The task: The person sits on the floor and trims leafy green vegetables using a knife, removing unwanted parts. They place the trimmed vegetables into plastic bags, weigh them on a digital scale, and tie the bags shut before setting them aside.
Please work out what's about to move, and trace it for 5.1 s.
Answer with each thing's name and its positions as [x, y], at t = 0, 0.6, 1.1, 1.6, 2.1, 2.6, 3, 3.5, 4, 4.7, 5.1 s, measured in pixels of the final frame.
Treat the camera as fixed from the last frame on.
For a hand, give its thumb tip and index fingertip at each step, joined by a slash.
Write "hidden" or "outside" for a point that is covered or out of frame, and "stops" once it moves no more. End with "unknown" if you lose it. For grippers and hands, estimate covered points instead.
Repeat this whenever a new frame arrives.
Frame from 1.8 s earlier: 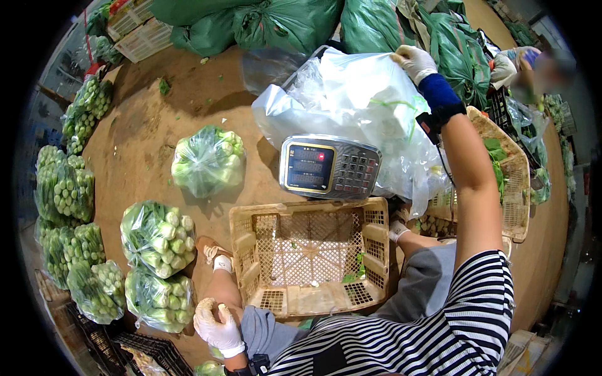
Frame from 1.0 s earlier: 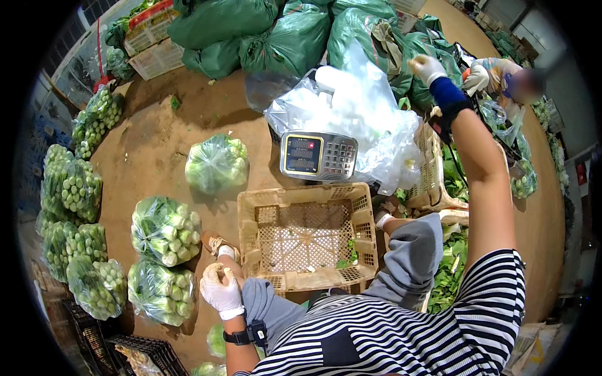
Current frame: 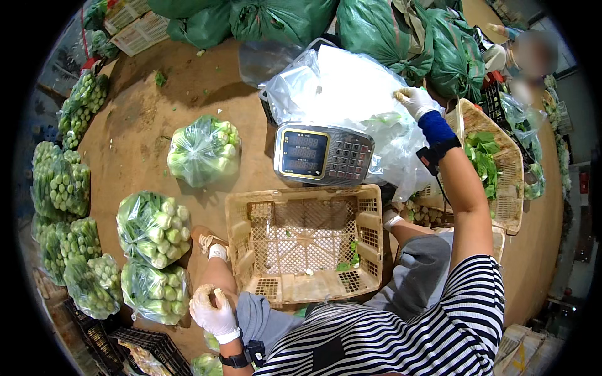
clear plastic bag: [357, 89] [416, 53] [378, 82] [484, 237] outside outside outside outside outside [370, 355] [393, 360]
left hand: [216, 292]/[212, 290] [219, 287]/[213, 286] [212, 295]/[209, 295] [235, 293]/[216, 284] [345, 328]/[344, 324] [313, 343]/[310, 338] [273, 356]/[280, 335] [329, 350]/[310, 312] [331, 352]/[324, 342] [355, 348]/[350, 342] outside/[262, 358]
right hand: [393, 96]/[396, 96] [460, 43]/[463, 42] [432, 68]/[434, 65] [505, 110]/[486, 114] [399, 316]/[403, 306] [404, 307]/[407, 300] [380, 310]/[383, 297] [363, 342]/[351, 340] [374, 342]/[398, 322] [370, 335]/[360, 326] [455, 264]/[456, 263]

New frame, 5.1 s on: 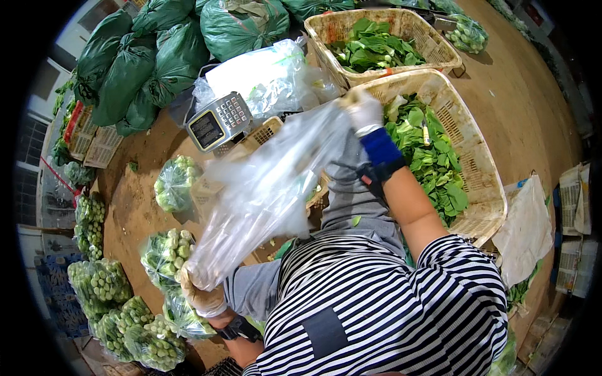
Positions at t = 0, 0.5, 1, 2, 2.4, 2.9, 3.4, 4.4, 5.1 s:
clear plastic bag: [268, 188] [265, 193] [260, 159] [206, 173] [236, 209] [246, 180] [246, 177] [256, 189] [265, 182]
left hand: [195, 269]/[197, 251] [178, 252]/[180, 242] [202, 200]/[192, 188] [194, 245]/[191, 236] [182, 228]/[182, 219] [203, 212]/[212, 219] [207, 210]/[205, 203] [194, 200]/[199, 197] [206, 198]/[204, 194]
right hand: [338, 104]/[346, 104] [339, 122]/[341, 123] [261, 141]/[250, 119] [298, 146]/[300, 137] [279, 128]/[285, 126] [244, 197]/[238, 193] [241, 176]/[250, 170] [263, 215]/[256, 202] [301, 166]/[300, 160]

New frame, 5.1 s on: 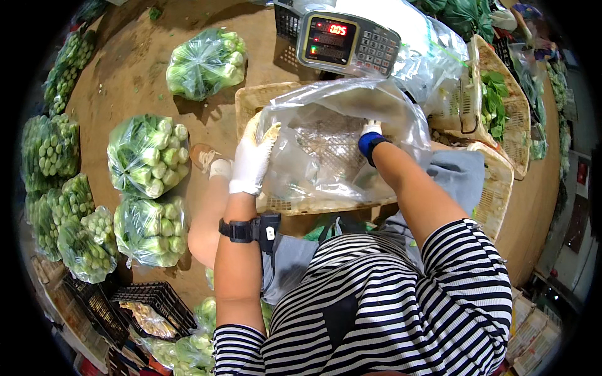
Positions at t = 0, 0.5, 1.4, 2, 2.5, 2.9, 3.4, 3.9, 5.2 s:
clear plastic bag: [340, 143] [328, 133] stops
bok choy head: hidden hidden [446, 186] [484, 197] [483, 211] [444, 196] [402, 189] [377, 176] [345, 170]
left hand: [276, 127]/[267, 114] [233, 125]/[205, 106] [290, 168]/[262, 144] [437, 173]/[437, 136] [481, 245]/[497, 188] [470, 191]/[463, 158] [428, 178]/[425, 150] [399, 156]/[399, 135] [362, 145]/[364, 128]
right hand: [364, 139]/[364, 131] [428, 214]/[426, 197] [435, 187]/[441, 182] [484, 204]/[481, 199] [479, 203]/[469, 194] [463, 166]/[470, 165] [462, 178]/[462, 174] [462, 170]/[466, 163] [424, 194]/[426, 182]

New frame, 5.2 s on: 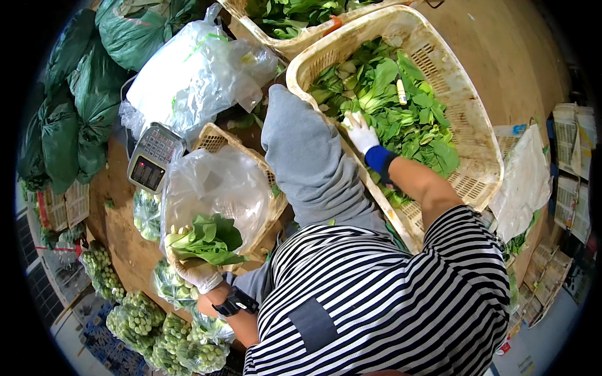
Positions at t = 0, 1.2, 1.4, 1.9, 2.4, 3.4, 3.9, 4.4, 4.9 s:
bok choy head: [207, 241] [215, 211] [226, 190] [217, 206] stops
bok choy head: hidden [387, 94] [379, 85] [378, 98] [340, 173] [308, 226] [309, 212] [279, 205] [272, 198]
single bok choy leaf: hidden hidden hidden hidden hidden hidden [336, 214] outside hidden
left hand: [170, 251]/[174, 231] [188, 208]/[190, 208] [206, 198]/[210, 191] [191, 211]/[194, 207] [358, 208]/[330, 154] [283, 204]/[314, 174] [310, 194]/[299, 161] [244, 190]/[274, 158] [241, 183]/[241, 166]
right hand: [353, 134]/[342, 122] [379, 96]/[370, 90] [389, 101]/[385, 79] [365, 110]/[385, 77] [334, 194]/[346, 128] [316, 202]/[272, 164] [302, 200]/[279, 169] outside [273, 199]/[259, 170]

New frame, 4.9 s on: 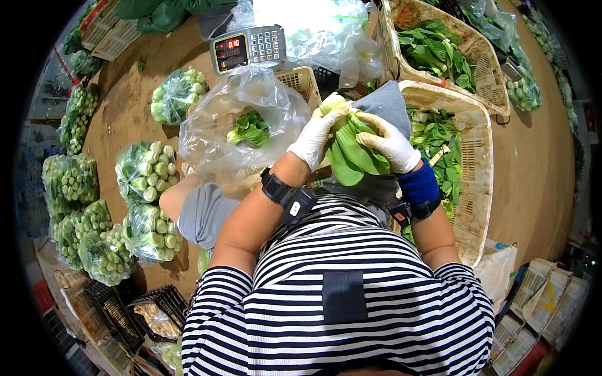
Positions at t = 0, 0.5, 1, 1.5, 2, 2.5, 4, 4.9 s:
clear plastic bag: [243, 124] [243, 124] [243, 124] [243, 124] [243, 124] [243, 124] [220, 127] [227, 129]
bok choy head: [249, 130] [249, 130] [249, 130] [249, 130] [249, 130] [249, 130] [249, 130] [233, 124]
bok choy head: [350, 139] [337, 139] [333, 138] [315, 129] [273, 137] [254, 141] [249, 144] [252, 147]
left hand: [345, 108]/[346, 101] [324, 116]/[331, 100] [324, 123]/[322, 102] [335, 139]/[325, 109] [287, 143]/[273, 126] [265, 145]/[243, 120] [160, 155]/[159, 150] [166, 163]/[167, 155]
right hand: [359, 136]/[353, 115] [416, 116]/[382, 121] [381, 131]/[378, 132] [394, 104]/[397, 88] [273, 149]/[275, 113] [262, 171]/[257, 126] [252, 152]/[243, 139] [240, 128]/[235, 119]

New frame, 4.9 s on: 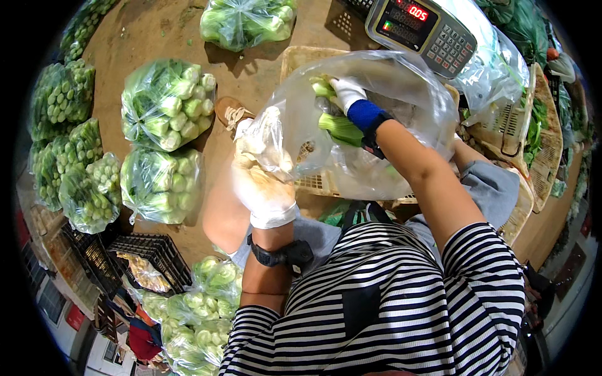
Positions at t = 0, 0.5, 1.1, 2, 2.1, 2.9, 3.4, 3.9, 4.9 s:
clear plastic bag: [357, 122] [352, 121] [363, 120] [389, 134] [421, 146] stops
bok choy head: [340, 129] [335, 118] [336, 111] hidden hidden hidden hidden hidden hidden
bok choy head: hidden hidden hidden hidden hidden [444, 192] [488, 246] [530, 203] [535, 171]
small knife with a pale handle: [487, 210] [487, 210] [487, 210] [487, 210] [487, 210] [487, 210] [487, 210] [486, 204] [511, 202]
left hand: [249, 148]/[252, 132] [247, 147]/[253, 128] [264, 146]/[270, 129] [359, 176]/[324, 147] [498, 221]/[523, 195] [509, 206]/[505, 203] [497, 240]/[504, 220] [538, 203]/[538, 186] [539, 182]/[541, 160]
right hand: [334, 98]/[329, 82] [340, 129]/[334, 108] [343, 83]/[341, 76] [478, 249]/[478, 239] [468, 251]/[469, 245] [438, 201]/[438, 197] [480, 251]/[499, 241] [477, 206]/[476, 211] [508, 213]/[504, 208]

